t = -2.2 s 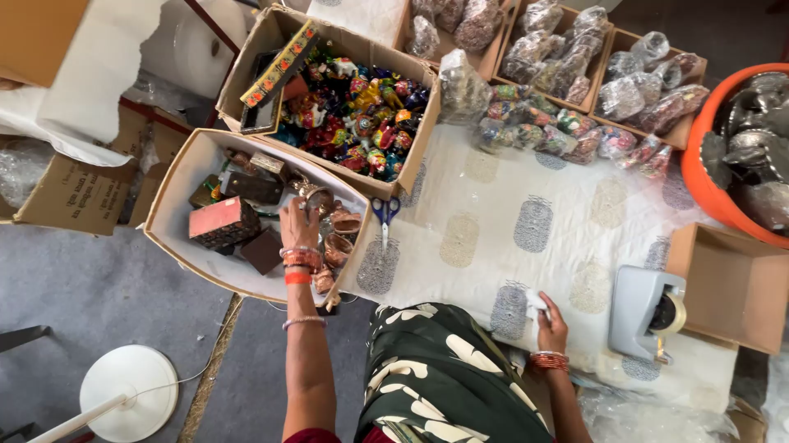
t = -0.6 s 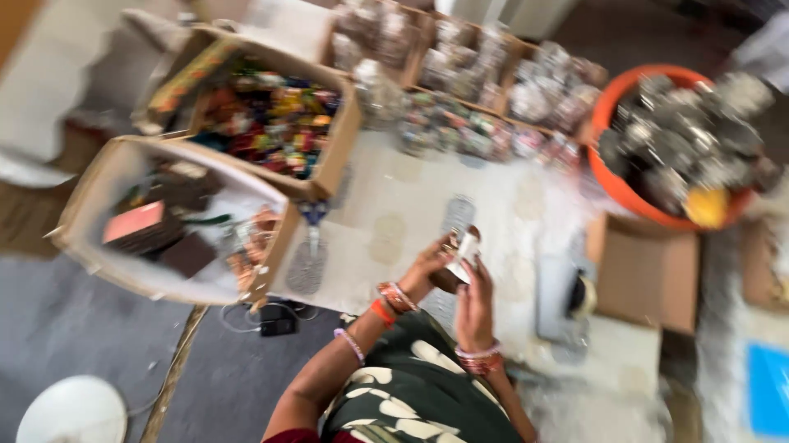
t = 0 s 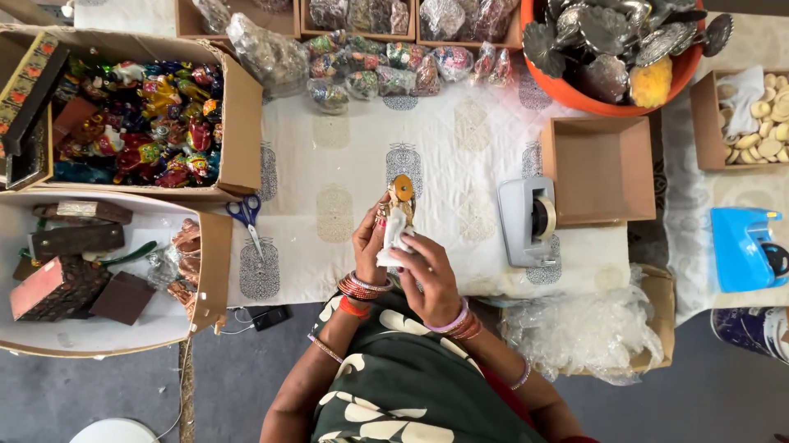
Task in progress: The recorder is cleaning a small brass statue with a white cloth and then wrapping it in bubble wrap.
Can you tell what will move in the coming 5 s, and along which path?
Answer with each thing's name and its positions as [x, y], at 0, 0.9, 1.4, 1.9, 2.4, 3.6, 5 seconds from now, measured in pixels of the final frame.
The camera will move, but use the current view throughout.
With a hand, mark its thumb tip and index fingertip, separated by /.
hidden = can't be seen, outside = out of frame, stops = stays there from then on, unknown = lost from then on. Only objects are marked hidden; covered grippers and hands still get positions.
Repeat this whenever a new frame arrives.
small brass statue: [397, 212] [398, 207] [397, 208] [392, 206] [408, 219] [405, 228] [403, 233]
white cloth: [394, 240] [418, 237] [403, 241] [408, 240] [408, 231] [400, 212] [413, 218]
left hand: [383, 221]/[387, 198] [402, 221]/[385, 193] [395, 221]/[381, 192] [387, 218]/[381, 193] [393, 226]/[394, 202] stops
right hand: [410, 257]/[403, 240] [413, 253]/[415, 239] [405, 261]/[406, 243] [407, 253]/[407, 235] [417, 247]/[417, 229] [419, 235]/[415, 221] [426, 248]/[419, 237]

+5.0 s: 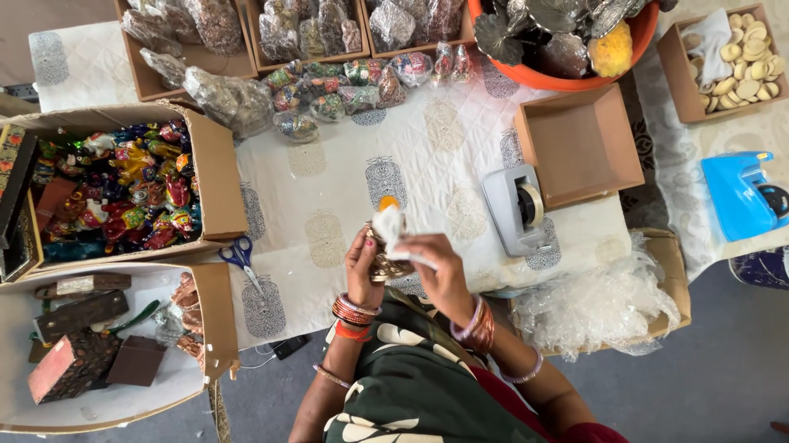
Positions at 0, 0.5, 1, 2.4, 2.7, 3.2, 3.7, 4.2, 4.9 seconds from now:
white cloth: [391, 230] [388, 233] [375, 234] [398, 253] [354, 281] [372, 273] [366, 275] [380, 265] [400, 247]
left hand: [375, 242]/[378, 219] [370, 242]/[374, 219] [373, 249]/[379, 229] [364, 245]/[370, 222] [372, 252]/[380, 227] [370, 254]/[374, 221] [370, 249]/[380, 245] [369, 246]/[378, 229] [363, 248]/[377, 232]
right hand: [411, 256]/[401, 248] [414, 260]/[399, 249] [402, 260]/[385, 247] [420, 273]/[404, 267] [397, 298]/[370, 292] [408, 286]/[388, 280] [404, 289]/[383, 284] [416, 283]/[398, 272] [426, 260]/[409, 255]

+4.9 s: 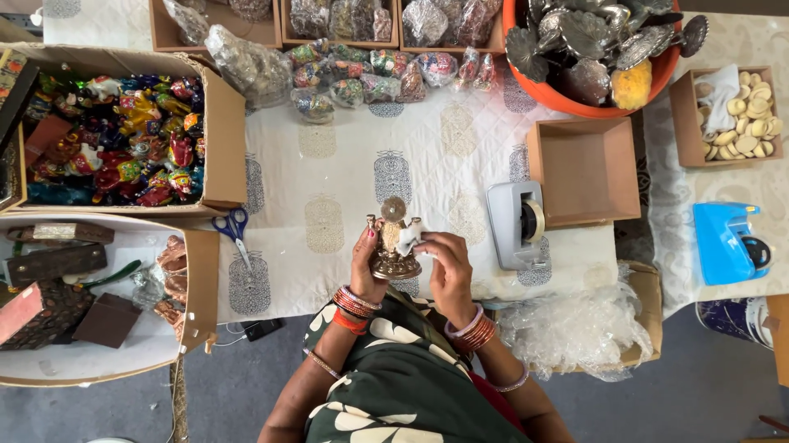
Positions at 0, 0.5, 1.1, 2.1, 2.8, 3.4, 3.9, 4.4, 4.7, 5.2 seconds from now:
small brass statue: [393, 241] [392, 241] [384, 233] [391, 235] [390, 245] [384, 241] [382, 227] [380, 227] [392, 241] [393, 242]
white cloth: [411, 237] [410, 240] [390, 260] [393, 266] [412, 257] [422, 258] [394, 258] [388, 259] [403, 251] [408, 251]
right hand: [434, 254]/[419, 246] [436, 255]/[420, 249] [421, 270]/[404, 260] [422, 269]/[404, 261] [428, 260]/[415, 250] [431, 258]/[420, 251] [422, 271]/[404, 266] [418, 261]/[397, 258] [429, 258]/[415, 239] [428, 252]/[416, 243]

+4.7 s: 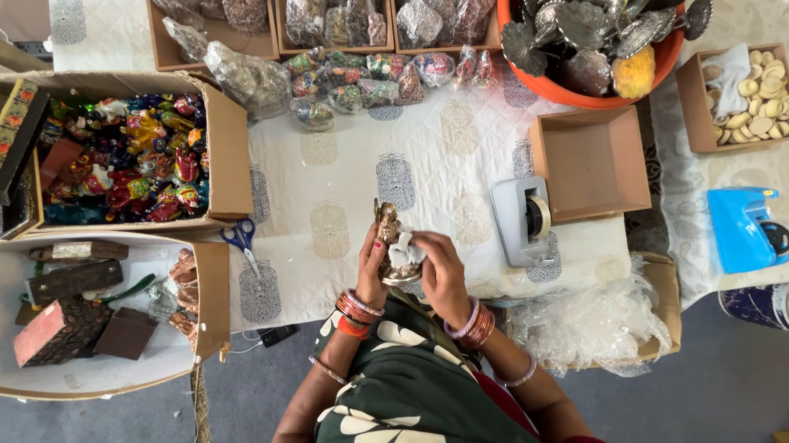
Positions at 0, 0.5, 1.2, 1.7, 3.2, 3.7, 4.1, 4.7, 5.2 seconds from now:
white cloth: [403, 252] [409, 252] [402, 253] [403, 249] [414, 247] [417, 247] [406, 274] [407, 253] [393, 232]
left hand: [381, 241]/[380, 218] [384, 242]/[381, 215] [381, 248]/[388, 223] [378, 246]/[390, 238] [359, 241]/[375, 218] [361, 235]/[388, 218] [364, 234]/[388, 225] [368, 246]/[374, 231] [372, 249]/[369, 232]
right hand: [429, 259]/[415, 240] [429, 252]/[416, 244] [420, 263]/[405, 254] [425, 255]/[409, 249] [436, 257]/[422, 249] [433, 254]/[420, 249] [424, 269]/[416, 267] [427, 257]/[417, 245] [417, 264]/[403, 245]

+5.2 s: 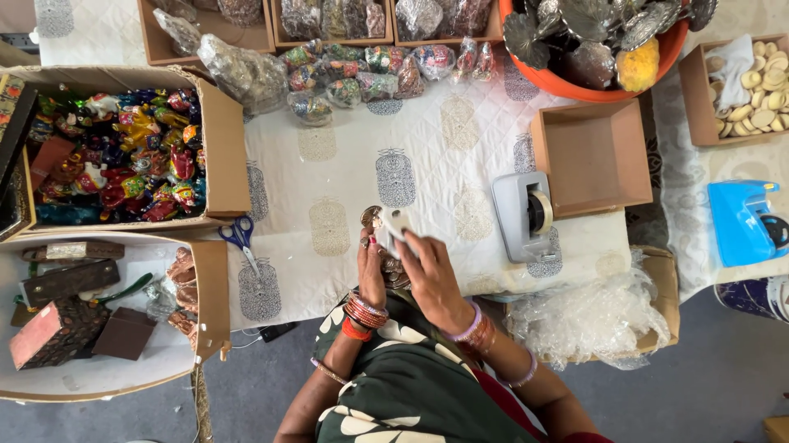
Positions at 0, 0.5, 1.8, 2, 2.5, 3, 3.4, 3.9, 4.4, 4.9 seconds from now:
small brass statue: [382, 246] [379, 237] [400, 257] [386, 235] [392, 238] [392, 237] [404, 259] [399, 260] [394, 253] [401, 255]
white cloth: [392, 229] [390, 230] [398, 233] [396, 250] [398, 241] [404, 250] [400, 216] [401, 226] [398, 228] [409, 223]
left hand: [371, 245]/[368, 228] [377, 235]/[376, 215] [382, 243]/[400, 224] [366, 238]/[388, 218] [369, 239]/[392, 214] [368, 235]/[388, 215] [387, 243]/[399, 224] [375, 239]/[393, 220] [367, 240]/[385, 222] [376, 240]/[393, 225]
right hand: [416, 261]/[402, 242] [411, 264]/[396, 238] [420, 258]/[395, 233] [421, 278]/[396, 251] [418, 263]/[402, 245] [419, 270]/[401, 259] [418, 245]/[399, 220] [417, 252]/[403, 224] [410, 260]/[403, 227] [420, 255]/[414, 223]

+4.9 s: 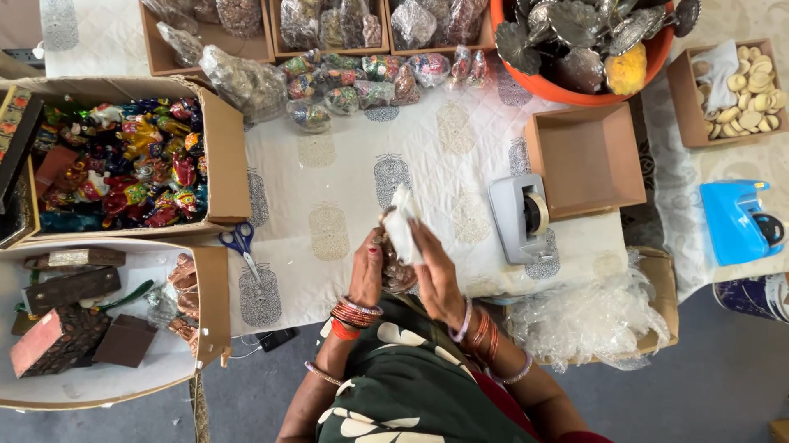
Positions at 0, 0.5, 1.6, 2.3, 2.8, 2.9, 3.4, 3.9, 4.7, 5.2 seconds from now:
small brass statue: [396, 258] [405, 260] [407, 257] [397, 253] [396, 253] [395, 254] [374, 242] [375, 246] [385, 251] [375, 248]
white cloth: [402, 225] [404, 225] [465, 235] [421, 252] [419, 249] [417, 249] [413, 258] [394, 251] [414, 261] [404, 256]
left hand: [371, 244]/[388, 230] [393, 249]/[394, 238] [389, 244]/[400, 239] [372, 244]/[387, 236] [368, 242]/[385, 237] [368, 242]/[385, 236] [338, 236]/[360, 226] [348, 243]/[370, 233] [354, 249]/[371, 234] [346, 247]/[364, 234]
right hand: [413, 256]/[406, 225] [421, 239]/[405, 233] [475, 248]/[479, 229] [433, 259]/[420, 241] [429, 261]/[414, 241] [429, 257]/[410, 238] [428, 274]/[415, 256] [421, 266]/[402, 254] [428, 270]/[413, 252] [424, 272]/[408, 257]

